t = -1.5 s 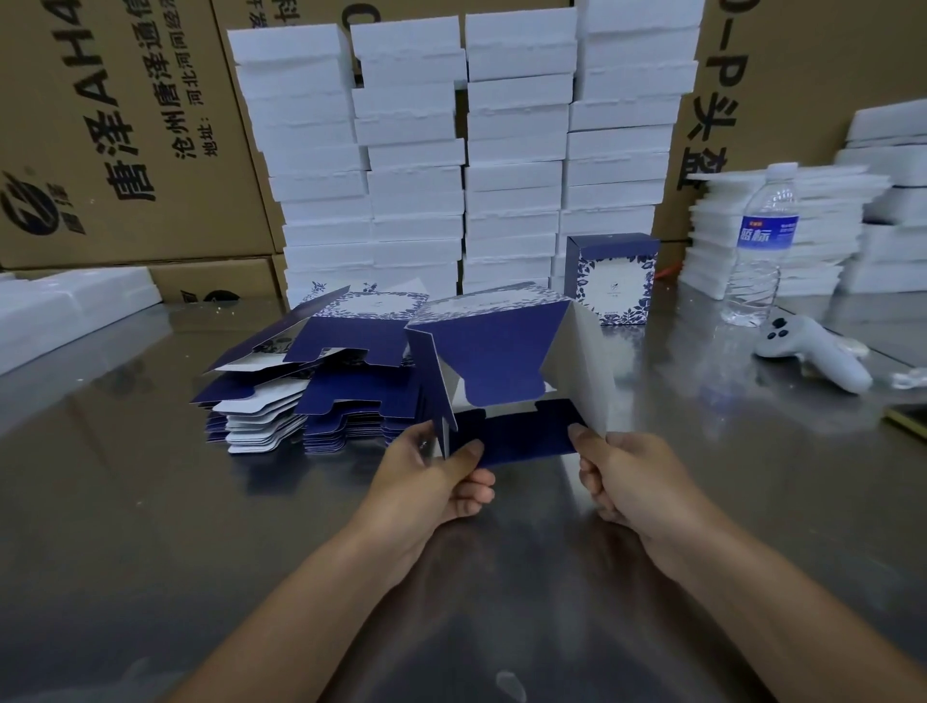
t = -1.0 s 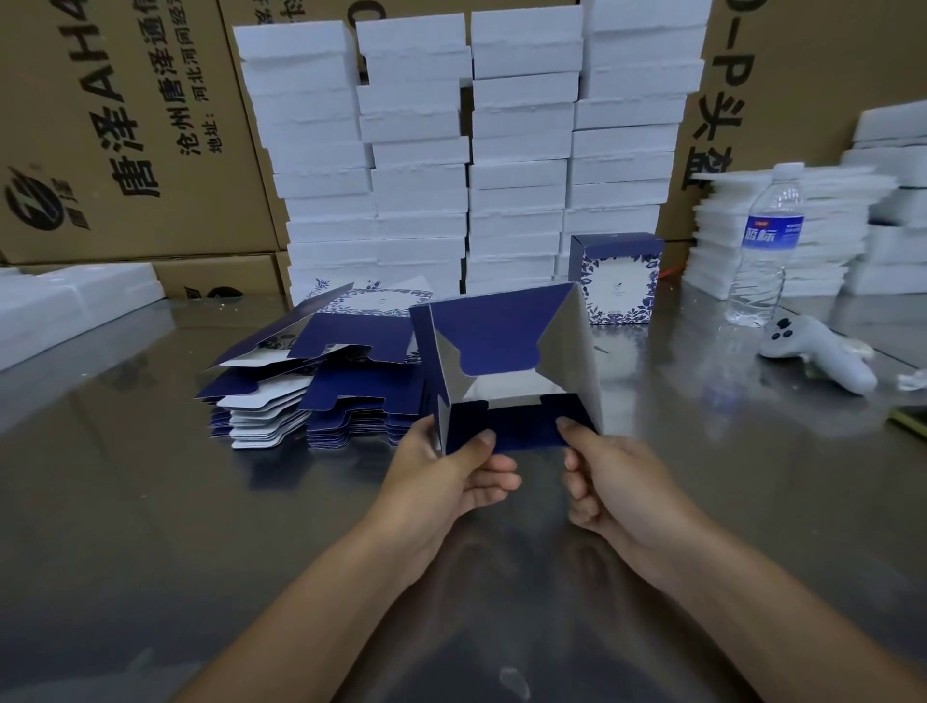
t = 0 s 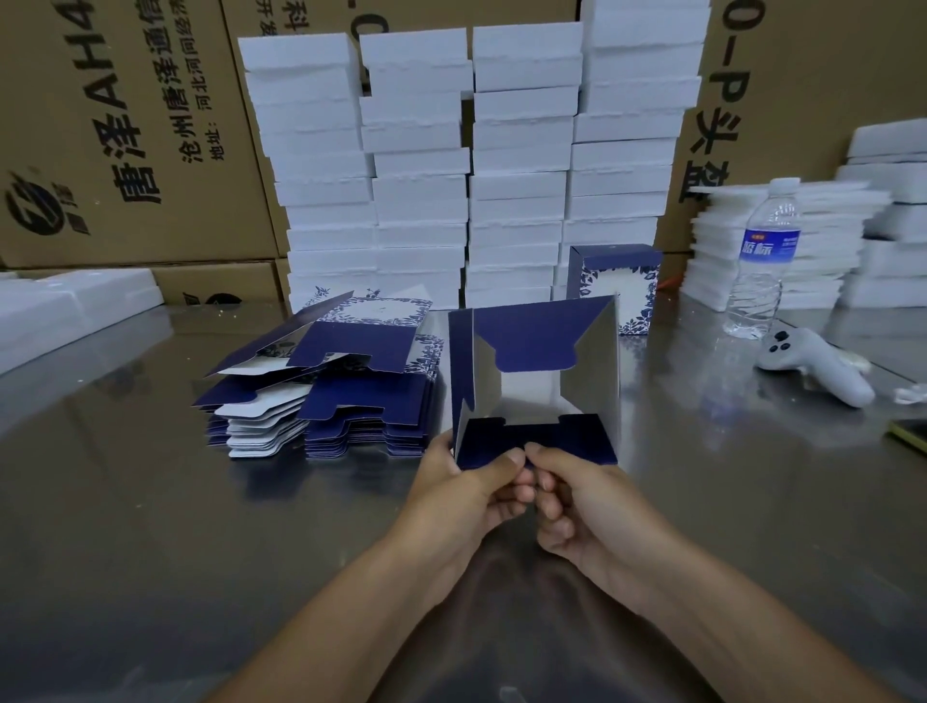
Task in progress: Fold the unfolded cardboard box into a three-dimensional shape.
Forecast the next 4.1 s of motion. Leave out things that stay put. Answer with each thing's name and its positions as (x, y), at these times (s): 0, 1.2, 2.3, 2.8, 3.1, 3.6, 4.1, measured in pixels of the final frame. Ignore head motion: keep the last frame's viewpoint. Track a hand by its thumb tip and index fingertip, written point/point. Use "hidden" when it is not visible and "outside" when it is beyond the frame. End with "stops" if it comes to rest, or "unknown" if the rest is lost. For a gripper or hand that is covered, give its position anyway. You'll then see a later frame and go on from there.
navy floral cardboard box: (535, 383) (540, 397) (527, 402) stops
left hand: (523, 456)/(502, 436) (464, 419)/(469, 423) (500, 401)/(478, 357) (502, 410)/(477, 362) (505, 401)/(478, 361) (506, 409)/(481, 364) (497, 397)/(474, 360)
right hand: (519, 448)/(548, 491) (576, 407)/(611, 367) (583, 405)/(612, 444) (576, 410)/(594, 436) (571, 416)/(596, 444) (568, 440)/(593, 473) (565, 454)/(593, 489)

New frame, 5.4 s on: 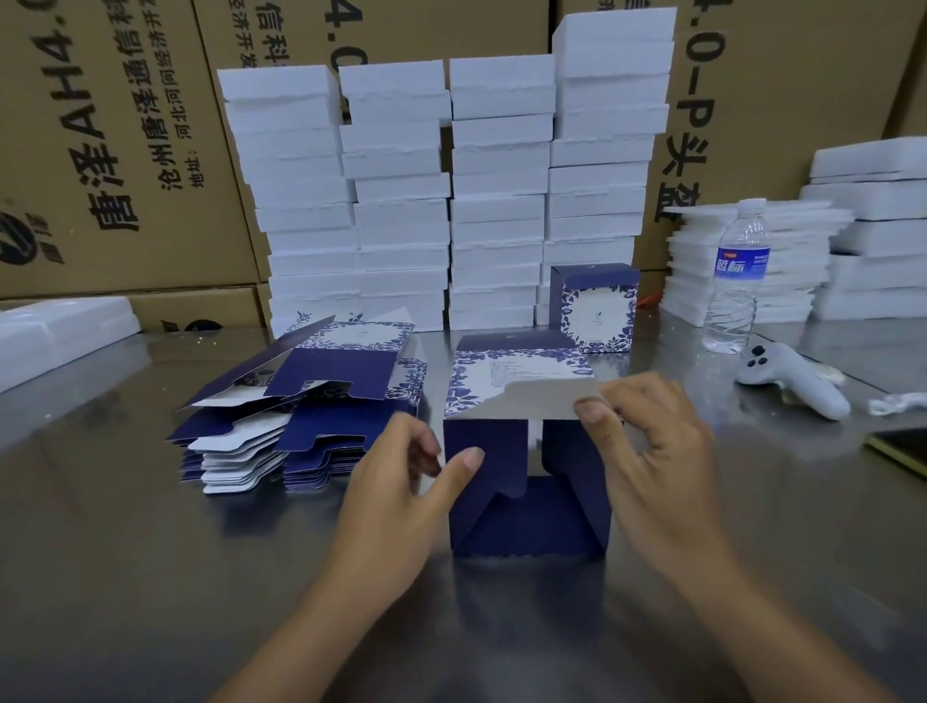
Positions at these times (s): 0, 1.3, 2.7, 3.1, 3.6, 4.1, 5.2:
navy floral cardboard box: (526, 442) (524, 438) (531, 443) (513, 465) (503, 473) (502, 470) (503, 464)
left hand: (482, 453)/(440, 464) (468, 469)/(429, 517) (417, 452)/(425, 442) (481, 461)/(484, 418) (488, 449)/(484, 446) (484, 445)/(478, 443) (434, 431)/(434, 435)
right hand: (584, 394)/(569, 413) (588, 421)/(557, 401) (545, 436)/(555, 409) (532, 446)/(542, 419) (515, 445)/(508, 425) (519, 444)/(520, 425) (569, 424)/(558, 399)

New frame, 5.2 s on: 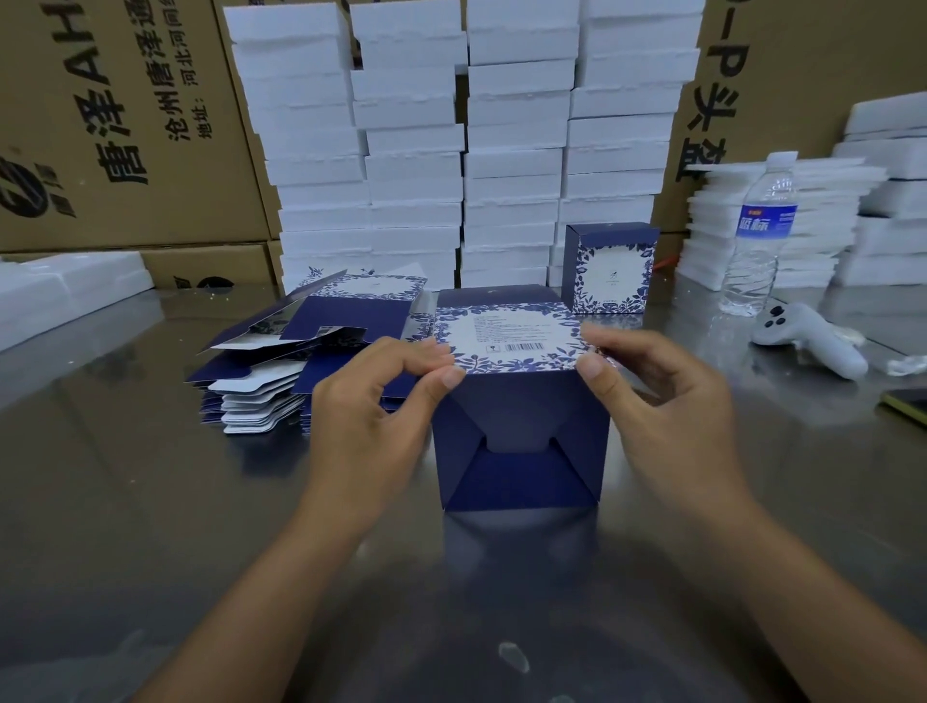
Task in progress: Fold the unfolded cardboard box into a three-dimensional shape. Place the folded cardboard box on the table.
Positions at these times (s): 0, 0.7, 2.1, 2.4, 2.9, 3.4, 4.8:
navy floral cardboard box: (520, 399) (522, 397) (478, 387) (484, 371) (584, 311) (518, 320) (562, 325)
left hand: (451, 367)/(452, 371) (485, 396)/(439, 300) (375, 338)/(391, 301) (382, 360)/(400, 338) (401, 344)/(401, 328) (573, 455)/(460, 268) (559, 441)/(469, 273)
right hand: (588, 359)/(577, 336) (525, 430)/(579, 342) (570, 369)/(583, 368) (584, 349)/(562, 382) (659, 306)/(672, 301) (525, 402)/(534, 427) (506, 395)/(526, 397)

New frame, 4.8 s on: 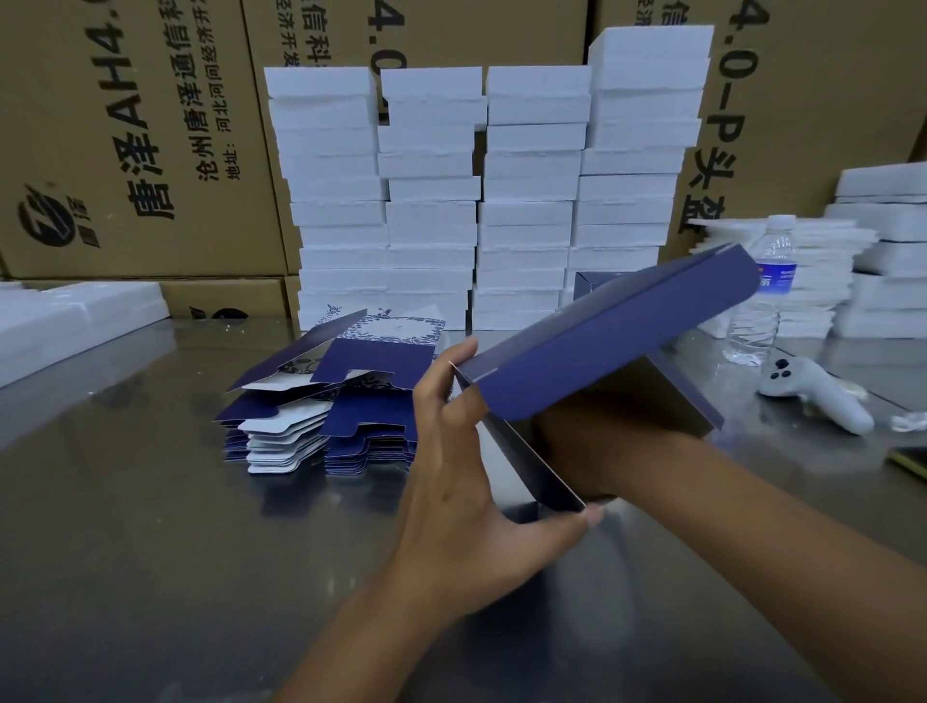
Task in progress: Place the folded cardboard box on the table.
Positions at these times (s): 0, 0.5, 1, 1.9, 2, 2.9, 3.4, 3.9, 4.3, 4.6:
navy floral cardboard box: (594, 384) (513, 379) (545, 417) (558, 432) (552, 431) (537, 448) (540, 454) (533, 472) (536, 467) (542, 473)
left hand: (599, 500)/(522, 342) (562, 470)/(438, 312) (483, 395)/(436, 305) (522, 421)/(519, 454) (516, 419)/(517, 446) (459, 394)/(456, 418) (448, 386)/(457, 418) (454, 384)/(452, 352) (453, 388)/(460, 348) (466, 395)/(467, 348)
right hand: (532, 444)/(553, 448) (554, 376)/(520, 376) (552, 424)/(550, 383) (564, 420)/(572, 456) (573, 418)/(579, 457) (628, 404)/(622, 450) (649, 403)/(617, 439) (615, 387)/(594, 434) (596, 401)/(662, 447) (578, 401)/(630, 433)

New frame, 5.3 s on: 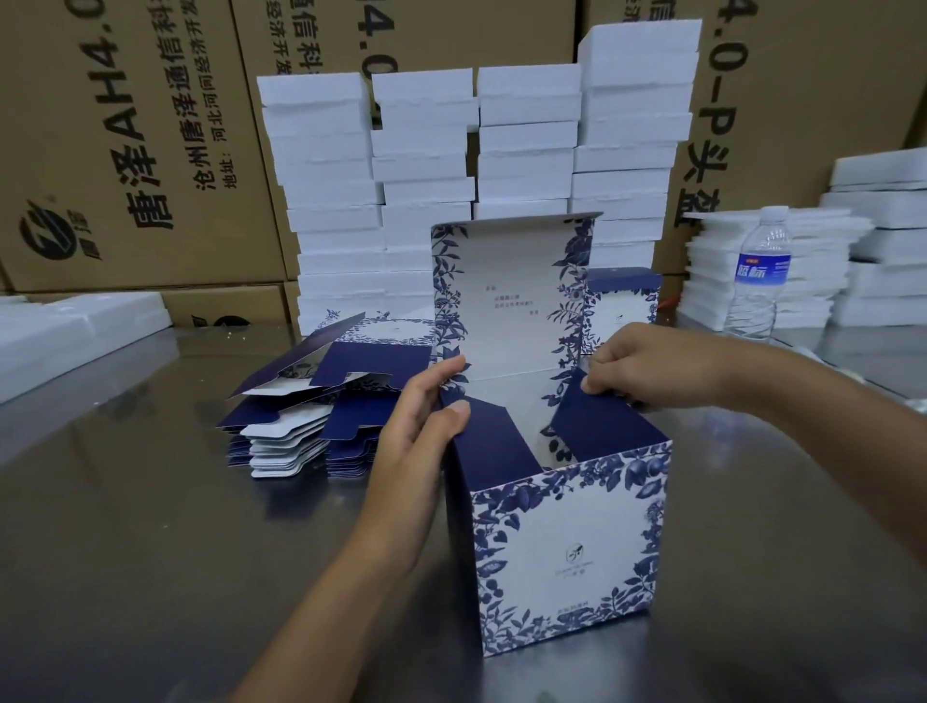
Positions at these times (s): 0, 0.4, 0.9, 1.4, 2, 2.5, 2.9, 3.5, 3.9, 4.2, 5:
navy floral cardboard box: (553, 486) (558, 488) (566, 482) (574, 483) (591, 519) (582, 524) (571, 520) stops
left hand: (473, 407)/(482, 358) (473, 410)/(491, 360) (462, 389)/(454, 350) (465, 383)/(470, 364) (488, 400)/(496, 407) (476, 398)/(511, 407) (515, 384)/(534, 400) (516, 380)/(517, 404) (513, 380)/(515, 403) (508, 380)/(510, 403) (490, 378)/(488, 407)
right hand: (579, 381)/(622, 376) (575, 377)/(612, 381) (564, 362)/(584, 371) (602, 357)/(587, 363) (606, 355)/(601, 388) (521, 365)/(535, 399) (523, 378)/(542, 395) (547, 370)/(568, 401) (550, 370)/(559, 398) (564, 378)/(568, 400) (582, 370)/(585, 388)

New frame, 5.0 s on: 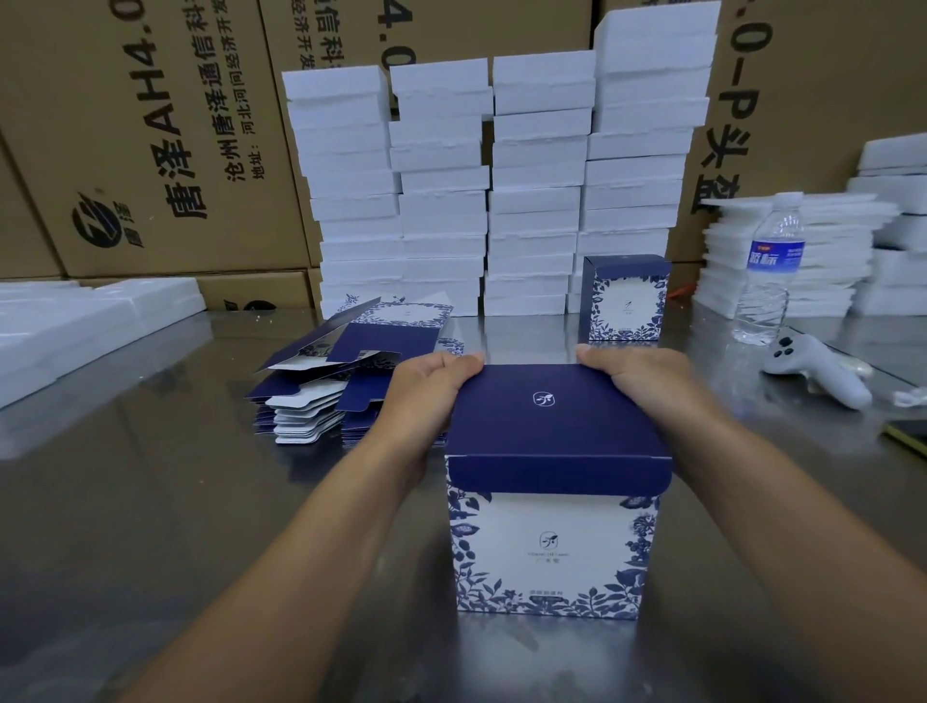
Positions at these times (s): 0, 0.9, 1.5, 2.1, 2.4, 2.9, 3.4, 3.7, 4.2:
navy floral cardboard box: (555, 486) (554, 486) (559, 422) (546, 406) stops
left hand: (485, 355)/(481, 381) (483, 352)/(482, 383) (518, 354)/(530, 364) (532, 364)/(534, 363) (503, 368)/(509, 357) (491, 363)/(506, 361) (481, 365)/(503, 356) (477, 367)/(500, 359) (479, 372)/(497, 355)
right hand: (571, 349)/(576, 367) (580, 321)/(587, 335) (545, 378)/(551, 375) (546, 361)/(541, 356) (559, 365)/(563, 361) (578, 368)/(576, 352) (594, 359)/(584, 352) (598, 352)/(587, 348) (607, 356)/(608, 357)

